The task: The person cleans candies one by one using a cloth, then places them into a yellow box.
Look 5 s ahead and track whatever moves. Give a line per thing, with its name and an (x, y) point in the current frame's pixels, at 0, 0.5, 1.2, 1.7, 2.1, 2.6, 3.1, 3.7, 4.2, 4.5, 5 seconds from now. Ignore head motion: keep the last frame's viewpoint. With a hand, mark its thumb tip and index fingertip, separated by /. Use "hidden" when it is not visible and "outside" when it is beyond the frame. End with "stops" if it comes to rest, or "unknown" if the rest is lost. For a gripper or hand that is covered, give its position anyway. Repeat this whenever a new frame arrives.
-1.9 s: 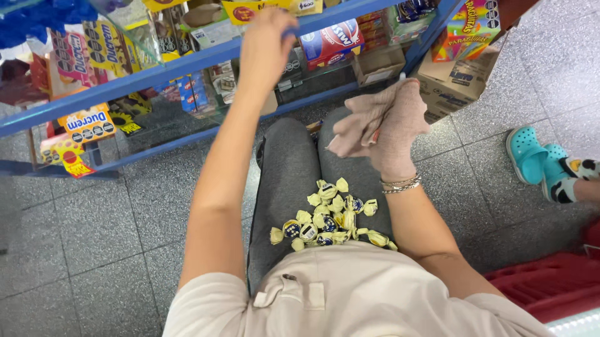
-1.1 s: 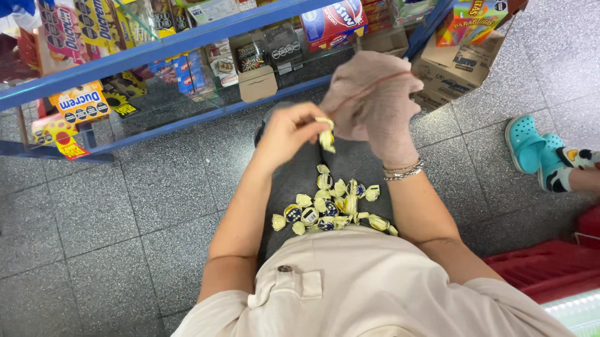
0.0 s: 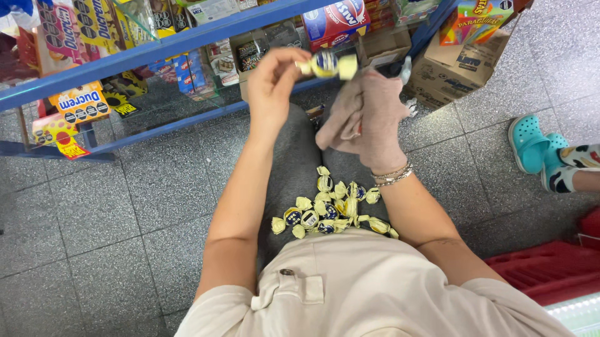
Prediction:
pinkish-beige cloth with red stripe: (364, 114) (376, 110) (377, 105) (372, 105) (345, 127) (355, 120) (357, 117) (367, 104) (362, 112) (364, 111) (351, 123)
yellow and blue wrapped candy: (324, 183) (324, 183) (326, 179) (322, 160) (317, 104) (310, 109) (330, 108) hidden hidden hidden hidden
yellow and blue wrapped candy: (358, 192) (358, 192) (358, 192) (358, 192) (358, 192) (358, 192) (358, 192) (358, 192) (360, 196) (338, 159) (305, 114)
right hand: (387, 108)/(379, 96) (424, 116)/(413, 95) (402, 100)/(390, 85) (401, 114)/(392, 79) (343, 138)/(345, 113) (323, 134)/(331, 120) (322, 122)/(319, 111) (339, 103)/(322, 89) (321, 128)/(326, 118) (323, 132)/(344, 116) (329, 140)/(356, 106)

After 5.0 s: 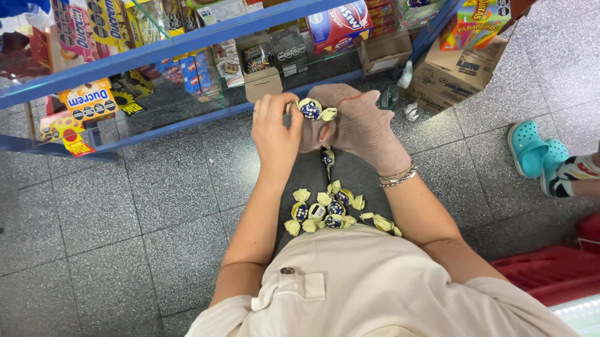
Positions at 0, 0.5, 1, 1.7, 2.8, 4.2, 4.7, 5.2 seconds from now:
pinkish-beige cloth with red stripe: (354, 122) (351, 124) (364, 114) (367, 106) (383, 107) (357, 124) stops
yellow and blue wrapped candy: (311, 110) (317, 106) (310, 13) hidden hidden hidden hidden hidden
yellow and blue wrapped candy: (327, 157) (327, 157) (327, 157) (327, 157) (324, 159) (324, 102) (331, 106) (316, 81)
left hand: (294, 110)/(298, 107) (308, 110)/(309, 106) (289, 20)/(290, 18) outside (316, 156)/(322, 154) (329, 120)/(330, 125) (327, 111)/(327, 127) (300, 83)/(304, 105)
right hand: (333, 138)/(359, 106) (359, 124)/(369, 110) (385, 104)/(374, 98) (364, 116)/(356, 106) (346, 147)/(361, 114) (321, 131)/(335, 112) (319, 134)/(339, 109) (335, 137)/(326, 131)

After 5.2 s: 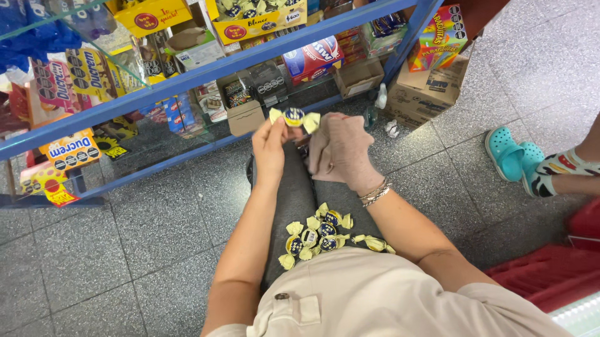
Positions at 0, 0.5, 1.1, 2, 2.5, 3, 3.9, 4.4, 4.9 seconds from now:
pinkish-beige cloth with red stripe: (340, 148) (340, 143) (340, 142) (330, 144) (332, 149) (334, 148) (338, 151) (335, 151) (326, 149)
yellow and blue wrapped candy: (333, 218) (333, 218) (334, 219) (297, 135) (291, 142) (290, 143) (301, 138) outside hidden
left hand: (279, 120)/(285, 140) (296, 78)/(296, 90) (326, 218)/(333, 215) (283, 141)/(289, 134) (286, 150)/(283, 135) (282, 150)/(285, 138) (303, 149)/(300, 133) outside (288, 78)/(285, 80)
right hand: (320, 165)/(311, 159) (348, 124)/(347, 133) (342, 136)/(344, 134) (303, 122)/(320, 128) (312, 172)/(315, 160) (315, 142)/(326, 140) (318, 133)/(311, 147) (333, 124)/(304, 130) (338, 181)/(339, 176)

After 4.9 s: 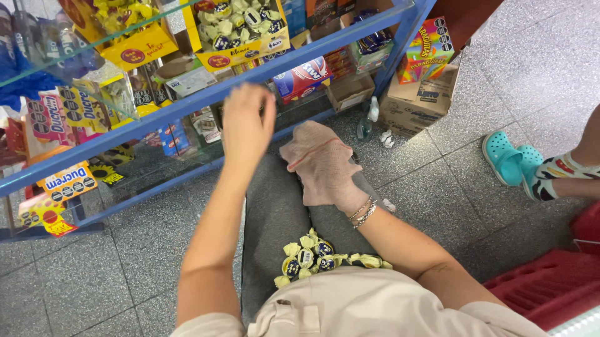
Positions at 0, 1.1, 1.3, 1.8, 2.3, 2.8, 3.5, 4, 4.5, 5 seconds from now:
pinkish-beige cloth with red stripe: (321, 164) (327, 157) (326, 157) (328, 158) (319, 171) (316, 177) (324, 175) (318, 174) (319, 169) (327, 154)
yellow and blue wrapped candy: (322, 249) (322, 249) (322, 249) (333, 231) (276, 171) (268, 174) (270, 171) (229, 41) hidden hidden
left hand: (274, 105)/(272, 106) (309, 242)/(314, 235) (318, 251)/(324, 244) (324, 237)/(326, 231) (286, 176)/(284, 174) (264, 175)/(263, 172) (276, 179)/(259, 165) (230, 28)/(198, 7) (256, 26)/(264, 17) (324, 220)/(321, 211)
right hand: (335, 196)/(335, 191) (325, 188)/(327, 183) (323, 186)/(325, 182) (317, 184)/(321, 180) (313, 189)/(317, 185) (301, 187)/(306, 183) (301, 196)/(299, 193) (303, 185)/(303, 190) (309, 181)/(307, 185) (322, 128)/(362, 148)

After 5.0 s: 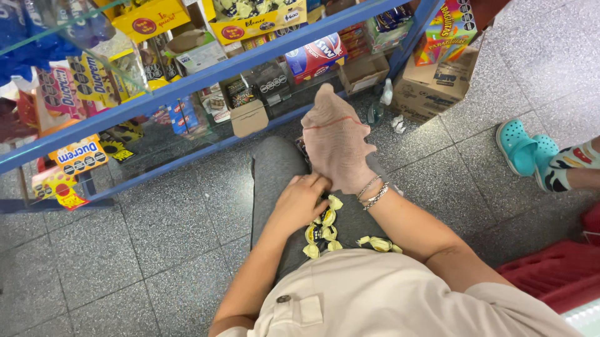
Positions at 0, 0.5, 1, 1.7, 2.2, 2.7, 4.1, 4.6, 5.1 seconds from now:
pinkish-beige cloth with red stripe: (336, 139) (354, 133) (340, 142) (321, 170) (322, 171) (327, 168) (326, 165) (327, 163) (332, 162)
yellow and blue wrapped candy: hidden hidden hidden (285, 159) (287, 159) (284, 155) (280, 163) (263, 130) hidden
left hand: (332, 205)/(329, 196) (328, 217)/(326, 197) (328, 219)/(329, 192) (285, 165)/(290, 156) (280, 165)/(280, 160) (283, 165)/(276, 154) (296, 173)/(285, 161) (265, 140)/(256, 131) (257, 49)/(252, 35)
right hand: (331, 113)/(372, 133) (338, 144)/(359, 143) (341, 156)/(343, 152) (299, 182)/(290, 154) (287, 184)/(290, 164) (313, 159)/(311, 167) (273, 174)/(283, 165) (309, 175)/(284, 178) (339, 166)/(307, 173)

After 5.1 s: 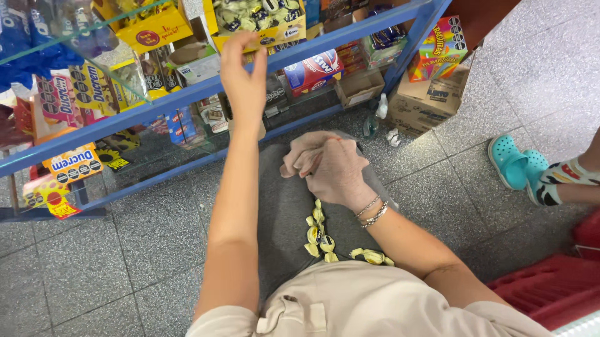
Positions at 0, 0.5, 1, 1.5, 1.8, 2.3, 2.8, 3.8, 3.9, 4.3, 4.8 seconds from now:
pinkish-beige cloth with red stripe: (330, 166) (342, 145) (344, 153) (354, 141) (326, 173) (331, 172) (333, 165) (352, 149) (345, 151) (339, 164) (332, 174)
yellow and blue wrapped candy: (313, 235) (311, 217) (309, 198) (306, 178) (282, 157) (284, 161) (213, 16) hidden hidden hidden hidden
yellow and blue wrapped candy: hidden hidden hidden (307, 228) (307, 228) (307, 228) (307, 228) (318, 210) (296, 187) (297, 179) (313, 205)
left hand: (258, 54)/(253, 40) (323, 218)/(320, 210) (324, 218)/(326, 211) (298, 183)/(299, 180) (286, 164)/(282, 156) (277, 165)/(274, 163) (225, 28)/(204, 16) (317, 208)/(321, 204) (299, 187)/(303, 182) (293, 188)/(301, 185) (305, 183)/(299, 181)
right hand: (337, 170)/(305, 177) (289, 168)/(293, 167) (285, 175)/(285, 170) (296, 165)/(293, 155) (288, 178)/(285, 167) (291, 182)/(300, 164) (333, 158)/(293, 161) (329, 142)/(337, 134) (316, 149)/(318, 145) (307, 172)/(313, 168) (304, 168)/(311, 160)

